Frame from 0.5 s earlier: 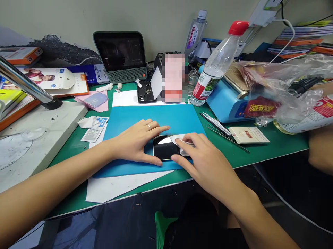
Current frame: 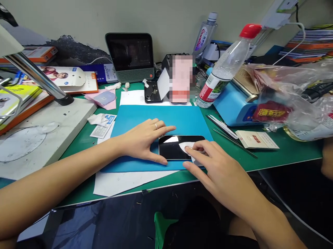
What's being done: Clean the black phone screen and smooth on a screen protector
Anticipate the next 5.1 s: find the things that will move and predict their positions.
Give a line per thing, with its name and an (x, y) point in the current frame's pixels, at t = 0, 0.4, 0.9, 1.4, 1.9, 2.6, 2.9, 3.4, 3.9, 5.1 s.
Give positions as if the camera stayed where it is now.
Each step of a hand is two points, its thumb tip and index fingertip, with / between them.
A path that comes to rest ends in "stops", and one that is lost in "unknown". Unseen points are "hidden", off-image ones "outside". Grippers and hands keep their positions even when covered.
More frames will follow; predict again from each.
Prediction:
white cleaning wipe: (187, 148) (186, 145) (181, 136) (185, 120) stops
clear glass screen protector: (180, 148) (180, 148) (180, 148) (180, 148) (177, 147) (177, 147) (178, 147) (179, 149) (179, 148) (172, 105)
left hand: (168, 166)/(176, 129) (168, 166)/(176, 129) (166, 166)/(174, 128) (165, 162)/(176, 123) (164, 161)/(174, 125) (164, 161)/(172, 128) (164, 162)/(173, 126) (164, 162)/(175, 123) (167, 160)/(178, 118) (166, 132)/(159, 101)
right hand: (185, 161)/(183, 149) (184, 154)/(180, 147) (186, 137)/(179, 138) (173, 138)/(166, 139) (164, 136)/(159, 140) (163, 134)/(159, 138) (163, 134)/(159, 138) (162, 133)/(160, 138) (157, 137)/(158, 137) (180, 105)/(182, 67)

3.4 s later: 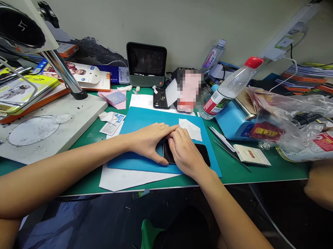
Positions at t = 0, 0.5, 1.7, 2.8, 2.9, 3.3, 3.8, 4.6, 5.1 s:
white cleaning wipe: (190, 129) (190, 129) (190, 129) (208, 130) (210, 146) (197, 148) (179, 157) (185, 144) (206, 155)
clear glass screen protector: (186, 154) (186, 153) (187, 115) (172, 125) stops
left hand: (169, 165)/(183, 130) (172, 163)/(188, 126) (175, 137)/(173, 109) (166, 130)/(166, 110) (166, 131)/(166, 111) (169, 133)/(176, 122) (171, 140)/(177, 137) (171, 167)/(188, 133) (170, 169)/(183, 139)
right hand: (170, 138)/(166, 142) (166, 141)/(166, 141) (193, 116)/(199, 84) (215, 136)/(212, 139) (212, 151)/(210, 154) (180, 173)/(185, 145) (156, 211)/(165, 162) (149, 181)/(165, 138) (187, 197)/(193, 157)

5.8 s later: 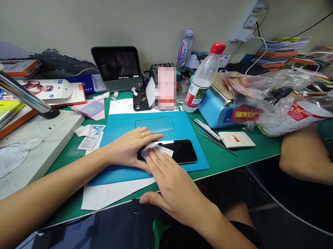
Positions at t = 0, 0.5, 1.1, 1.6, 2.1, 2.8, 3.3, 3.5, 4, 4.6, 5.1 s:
white cleaning wipe: (157, 150) (190, 148) (162, 143) (189, 153) (183, 143) (179, 154) (162, 143) (154, 149) (187, 148) (161, 150) (190, 149)
left hand: (154, 173)/(165, 137) (153, 175)/(165, 139) (143, 187)/(165, 134) (154, 173)/(166, 140) (153, 174)/(166, 134) (154, 169)/(164, 141) (149, 155)/(157, 117) (149, 152)/(161, 124) (153, 175)/(165, 135) (150, 144)/(158, 136) (154, 175)/(164, 141)
right hand: (135, 204)/(144, 155) (179, 176)/(180, 148) (134, 191)/(144, 147) (180, 188)/(177, 156) (166, 175)/(171, 142) (170, 194)/(169, 158) (145, 196)/(152, 144) (127, 208)/(137, 153) (178, 185)/(179, 148) (123, 194)/(142, 150) (181, 177)/(183, 147)

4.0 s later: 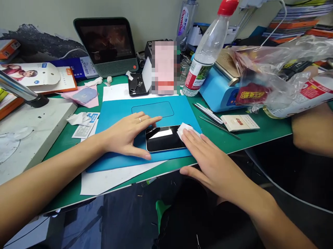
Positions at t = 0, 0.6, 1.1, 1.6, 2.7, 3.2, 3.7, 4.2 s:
white cleaning wipe: (187, 132) (159, 135) (191, 133) (154, 132) (158, 127) (152, 140) (191, 142) (183, 125)
left hand: (151, 160)/(164, 119) (147, 129)/(156, 121) (152, 160)/(162, 126) (147, 138)/(159, 120) (150, 159)/(163, 115) (145, 173)/(165, 121) (147, 170)/(164, 124) (149, 165)/(165, 119)
right hand: (177, 169)/(179, 133) (122, 179)/(139, 136) (180, 161)/(183, 132) (125, 174)/(141, 135) (133, 164)/(149, 129) (125, 188)/(139, 146) (182, 175)/(179, 145) (167, 157)/(176, 126)

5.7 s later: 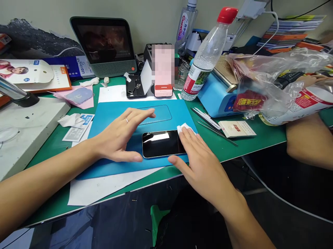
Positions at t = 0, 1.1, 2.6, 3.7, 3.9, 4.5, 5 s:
white cleaning wipe: (185, 130) (190, 145) (188, 134) (189, 147) (185, 138) (187, 143) (189, 147)
left hand: (145, 161)/(159, 109) (150, 161)/(152, 135) (152, 150)/(157, 124) (150, 159)/(160, 130) (150, 159)/(160, 129) (145, 163)/(162, 118) (149, 164)/(163, 127)
right hand: (167, 157)/(177, 129) (180, 169)/(181, 139) (174, 158)/(180, 132) (176, 179)/(179, 144) (178, 165)/(178, 135) (118, 174)/(132, 135) (176, 183)/(178, 146)

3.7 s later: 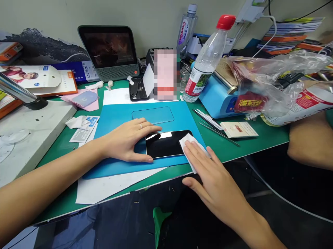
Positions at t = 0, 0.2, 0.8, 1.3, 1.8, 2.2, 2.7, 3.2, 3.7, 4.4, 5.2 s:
white cleaning wipe: (191, 147) (187, 138) (189, 142) (191, 146) (166, 128) (150, 149) (185, 140) (171, 105) stops
clear glass screen protector: (153, 116) (153, 116) (153, 116) (153, 116) (153, 116) (153, 116) (153, 116) (156, 114) (153, 113) (147, 106) (173, 131)
left hand: (154, 159)/(162, 131) (154, 159)/(162, 131) (149, 163)/(164, 119) (153, 164)/(165, 128) (152, 147)/(162, 124) (146, 125)/(151, 111) (145, 125)/(144, 109) (144, 125)/(147, 104) (145, 126)/(147, 100) (145, 125)/(138, 88) (157, 153)/(154, 129)
right hand: (179, 178)/(181, 145) (181, 165)/(180, 136) (124, 174)/(135, 136) (179, 182)/(180, 146) (150, 159)/(159, 129) (144, 190)/(143, 155) (197, 136)/(189, 132) (169, 115)/(168, 95) (152, 126)/(143, 109) (149, 114)/(147, 80) (199, 134)/(196, 108)

